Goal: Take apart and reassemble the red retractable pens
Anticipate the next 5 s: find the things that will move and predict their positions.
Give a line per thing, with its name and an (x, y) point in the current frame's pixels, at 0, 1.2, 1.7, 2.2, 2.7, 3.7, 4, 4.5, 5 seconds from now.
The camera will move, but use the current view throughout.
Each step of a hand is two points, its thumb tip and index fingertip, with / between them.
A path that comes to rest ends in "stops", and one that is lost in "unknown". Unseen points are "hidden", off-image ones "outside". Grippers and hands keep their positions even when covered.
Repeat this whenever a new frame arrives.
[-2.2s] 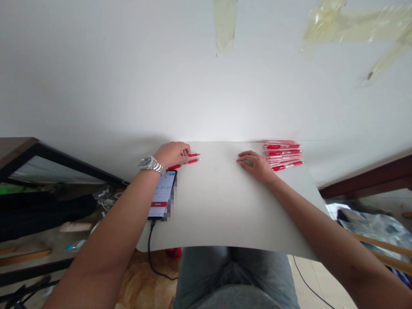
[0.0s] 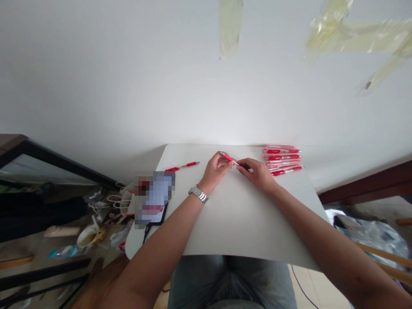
red pen grip section: (228, 158) (235, 161) stops

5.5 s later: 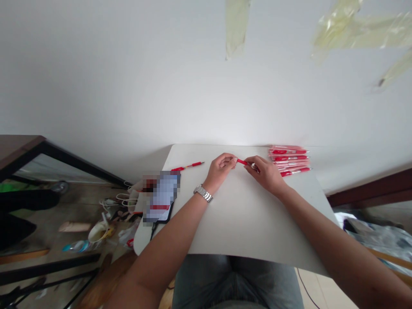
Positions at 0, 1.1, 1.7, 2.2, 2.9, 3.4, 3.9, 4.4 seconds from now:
silver pen tip cone: hidden hidden hidden (236, 159) (234, 158) (227, 160) (220, 161) (220, 163)
left hand: (237, 160)/(237, 160) (239, 162)/(238, 160) (238, 161)/(238, 160) (236, 159)/(238, 158) (235, 159)/(237, 157) (230, 156)/(230, 155) (223, 161)/(226, 159) (222, 164)/(225, 163)

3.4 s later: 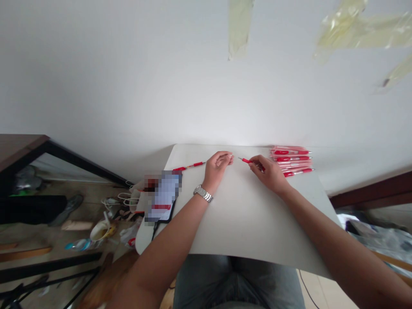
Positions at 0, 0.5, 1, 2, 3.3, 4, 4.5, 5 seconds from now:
small metal pen spring: (240, 158) (240, 158) (240, 158) (240, 158) (237, 161) (236, 160) (232, 158) (228, 155)
left hand: (232, 156)/(232, 155) (225, 161)/(228, 160) (224, 164)/(226, 163) (226, 160)/(230, 156) (240, 163)/(239, 163) (237, 160)/(235, 160) (232, 157)/(229, 159) (230, 157)/(226, 155)

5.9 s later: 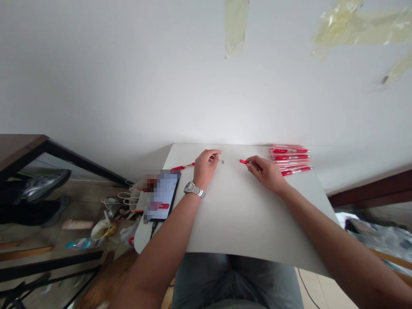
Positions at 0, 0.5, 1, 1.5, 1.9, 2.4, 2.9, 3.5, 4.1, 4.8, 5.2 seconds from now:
red pen grip section: (243, 161) (243, 161) (243, 162) (243, 161) (243, 162) (243, 162) (243, 162) (241, 162) (241, 162) (240, 160) (235, 158)
left hand: (217, 156)/(221, 153) (219, 159)/(221, 159) (220, 160)/(223, 160) (220, 160)/(223, 161) (220, 160)/(223, 161) (218, 158)/(221, 158) (225, 156)/(227, 154) (241, 166)/(240, 161) (239, 164)/(238, 161) (238, 163)/(236, 159) (235, 158)/(233, 156)

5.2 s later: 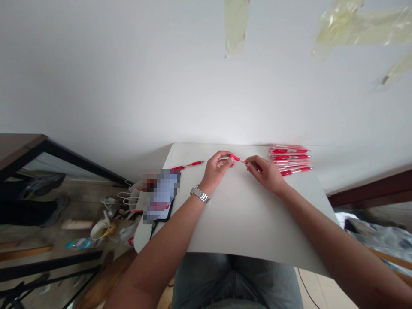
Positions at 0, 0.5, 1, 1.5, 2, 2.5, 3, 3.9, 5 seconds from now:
red pen grip section: (235, 158) (227, 153) (222, 153) (215, 151) (217, 157) (219, 161) (219, 161) hidden hidden
left hand: (235, 158)/(233, 156) (227, 153)/(225, 153) (222, 151)/(219, 152) (219, 156)/(215, 148) (220, 162)/(221, 154) (219, 165)/(223, 159) (219, 165)/(223, 157) (216, 157)/(219, 152) (238, 162)/(241, 160)

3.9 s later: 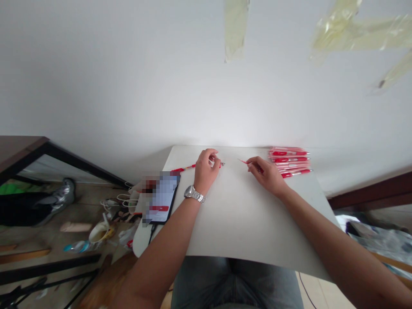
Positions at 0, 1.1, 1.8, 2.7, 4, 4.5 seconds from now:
red retractable pen (barrel with refill): (250, 165) (245, 167) (243, 171) stops
left hand: (216, 159)/(218, 154) (238, 164)/(240, 162) (234, 160)/(236, 160) (234, 160)/(240, 159) (237, 162)/(241, 162) (237, 162)/(240, 161)
right hand: (249, 166)/(247, 165) (246, 170)/(242, 167) (243, 173)/(238, 172) (245, 170)/(237, 177) (244, 172)/(242, 179) (243, 173)/(243, 174)

